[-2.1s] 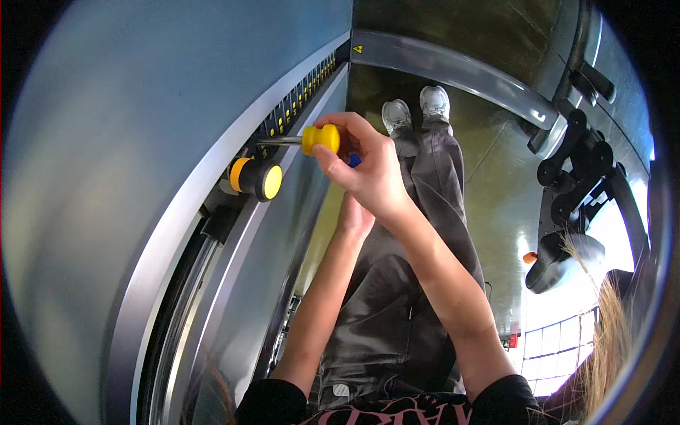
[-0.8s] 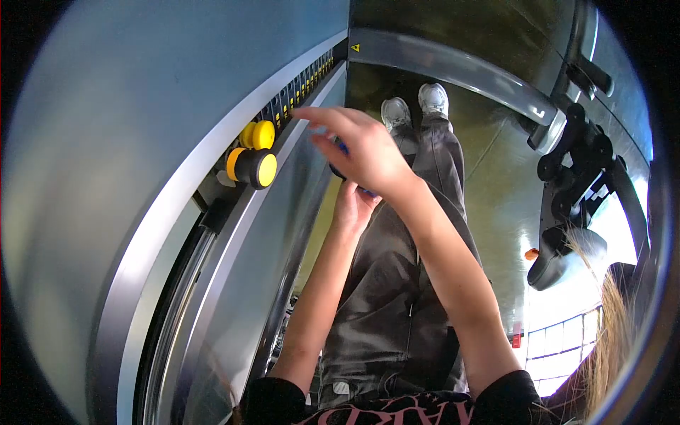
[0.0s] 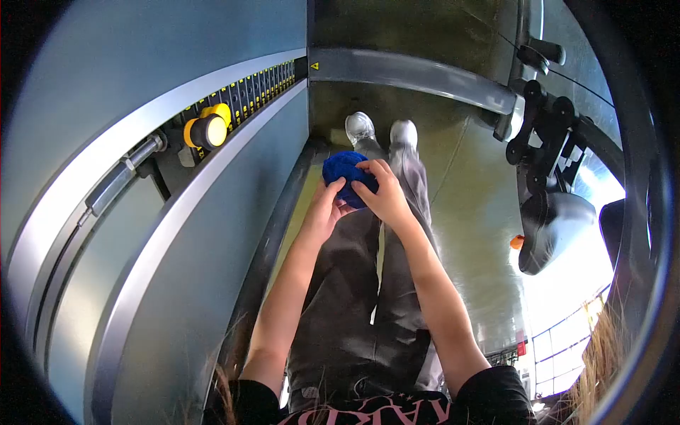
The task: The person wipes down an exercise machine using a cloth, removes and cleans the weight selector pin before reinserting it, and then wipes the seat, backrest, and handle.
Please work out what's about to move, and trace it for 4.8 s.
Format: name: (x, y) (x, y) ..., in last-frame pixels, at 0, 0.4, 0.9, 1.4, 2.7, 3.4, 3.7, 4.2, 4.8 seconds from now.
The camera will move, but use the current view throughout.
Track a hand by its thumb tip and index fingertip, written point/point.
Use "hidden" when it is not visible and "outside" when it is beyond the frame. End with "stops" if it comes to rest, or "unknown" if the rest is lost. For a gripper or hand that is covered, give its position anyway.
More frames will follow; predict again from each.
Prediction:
blue cloth: (348, 176) (366, 173) (369, 136) (309, 93) (318, 104) (316, 91) (316, 101) (313, 113) (315, 87)
left hand: (339, 179)/(343, 171) (356, 169)/(345, 153) (360, 137)/(353, 126) (304, 103)/(311, 96) (314, 118)/(322, 112) (313, 108)/(318, 101) (317, 114)/(322, 110) (313, 123)/(316, 117) (314, 100)/(318, 95)
right hand: (355, 185)/(360, 166) (371, 176)/(378, 161) (370, 136)/(374, 124) (307, 98)/(309, 87) (319, 106)/(318, 97) (315, 90)/(313, 84) (318, 106)/(317, 103) (315, 126)/(315, 123) (314, 88)/(316, 83)

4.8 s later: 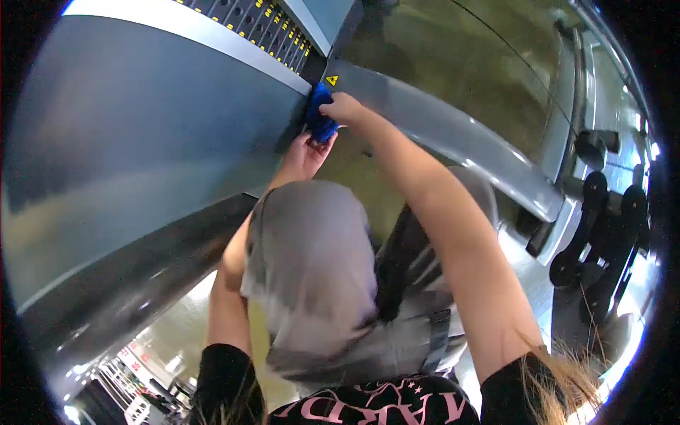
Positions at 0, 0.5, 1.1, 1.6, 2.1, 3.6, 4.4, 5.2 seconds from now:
blue cloth: (321, 113) (360, 53) (358, 17) (346, 12) outside (326, 79) (374, 84) (360, 106)
left hand: (312, 131)/(320, 128) (353, 58)/(357, 59) (359, 29)/(359, 24) (347, 33)/(351, 24) outside (330, 115)/(328, 109) (381, 102)/(365, 108) (371, 126)/(351, 130)
right hand: (319, 110)/(324, 109) (362, 48)/(363, 51) (355, 17)/(355, 15) (345, 19)/(358, 7) outside (327, 91)/(329, 64) (381, 98)/(385, 87) (366, 117)/(357, 87)

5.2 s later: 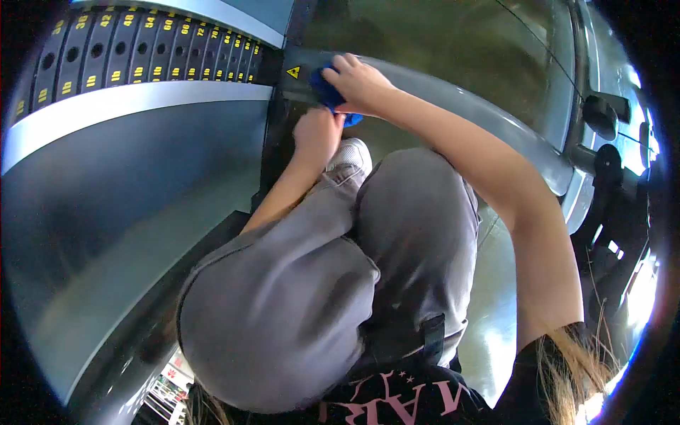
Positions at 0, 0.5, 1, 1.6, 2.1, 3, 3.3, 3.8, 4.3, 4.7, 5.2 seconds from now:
blue cloth: (330, 93) (366, 109) (473, 131) (386, 80) (450, 98) (550, 173) (554, 181) (555, 191) (536, 183) (473, 133) (480, 136)
left hand: (346, 114)/(326, 122) (366, 115)/(368, 69) (461, 155)/(485, 122) (380, 117)/(386, 75) (439, 120)/(458, 85) (540, 180)/(561, 165) (549, 183)/(568, 169) (555, 189)/(567, 192) (525, 181)/(540, 179) (437, 139)/(457, 135) (436, 147)/(464, 134)
right hand: (339, 106)/(322, 74) (367, 114)/(357, 86) (472, 150)/(479, 119) (377, 108)/(387, 68) (444, 108)/(457, 82) (545, 177)/(562, 167) (554, 179)/(569, 170) (554, 189)/(567, 190) (524, 191)/(544, 178) (463, 156)/(469, 130) (476, 154)/(481, 130)

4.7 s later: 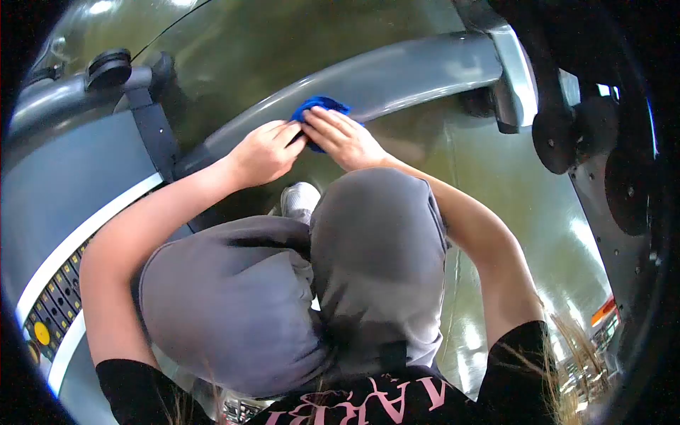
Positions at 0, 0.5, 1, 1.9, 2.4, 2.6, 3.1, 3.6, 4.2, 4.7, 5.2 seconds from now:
blue cloth: (319, 120) (330, 114) (466, 74) (254, 135) (378, 71) (432, 64) (500, 82) (508, 67) (513, 119) (543, 204) (565, 185)
left hand: (290, 158)/(302, 139) (299, 163)/(312, 128) (435, 76)/(449, 68) (218, 162)/(238, 148) (341, 88)/(358, 64) (393, 87)/(417, 53) (408, 89)/(433, 66) (400, 100)/(436, 69) (401, 100)/(437, 69) (387, 83)/(395, 60) (541, 169)/(576, 155)
right hand: (328, 148)/(307, 124) (341, 134)/(317, 113) (465, 86)/(461, 54) (263, 154)/(241, 134) (375, 78)/(369, 51) (437, 71)/(432, 46) (505, 86)/(509, 66) (508, 70)/(513, 54) (521, 120)/(528, 104) (551, 208)/(566, 195) (572, 189)/(591, 167)

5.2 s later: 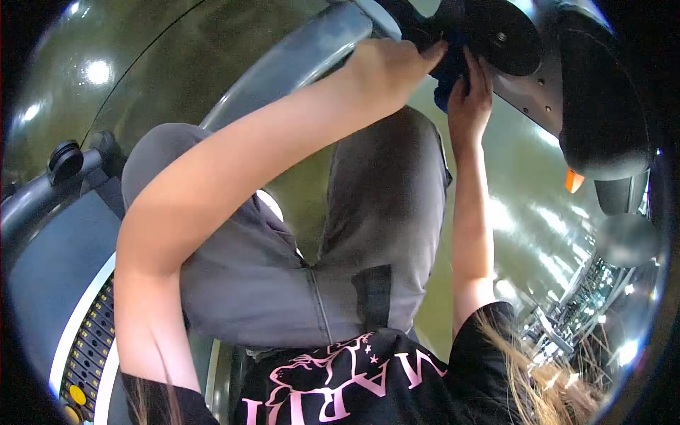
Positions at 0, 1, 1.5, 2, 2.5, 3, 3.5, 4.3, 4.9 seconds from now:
blue cloth: (452, 76) (445, 71) (437, 47) (433, 32) (453, 93) (443, 58) (439, 82) (405, 53) (399, 51)
left hand: (408, 72)/(436, 44) (399, 75)/(424, 28) (388, 76)/(406, 28) (373, 74)/(393, 24) (353, 87)/(376, 33) (394, 68)/(437, 35) (400, 71)/(437, 35) (390, 74)/(435, 33) (391, 88)/(413, 27)
right hand: (462, 76)/(466, 48) (456, 73)/(466, 50) (444, 47)/(447, 27) (413, 16)/(415, 2) (465, 101)/(468, 79) (454, 59)/(460, 39) (460, 84)/(472, 72) (416, 56)/(403, 43) (380, 67)/(374, 46)

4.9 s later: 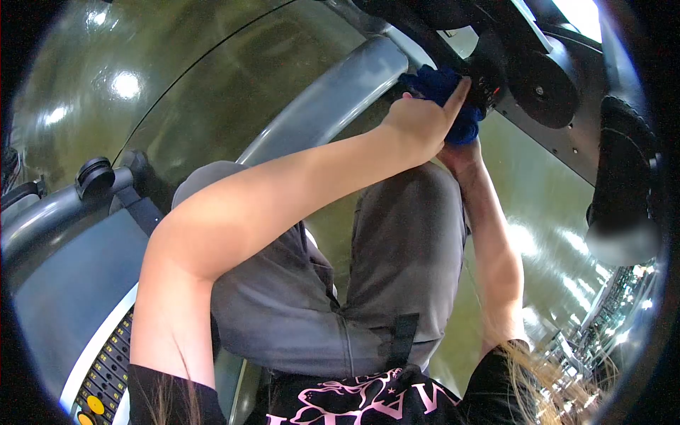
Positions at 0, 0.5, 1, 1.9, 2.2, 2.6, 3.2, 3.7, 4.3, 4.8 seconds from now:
blue cloth: (443, 98) (447, 78) (449, 71) (398, 12) (394, 8) (439, 53) outside outside outside outside
left hand: (437, 138)/(460, 76) (432, 96)/(441, 61) (439, 79)/(428, 50) (397, 19)/(374, 5) (404, 25)/(386, 5) (443, 71)/(437, 42) outside outside outside outside
right hand: (426, 115)/(418, 91) (462, 106)/(446, 99) (490, 82)/(486, 78) (495, 82)/(491, 79) stops

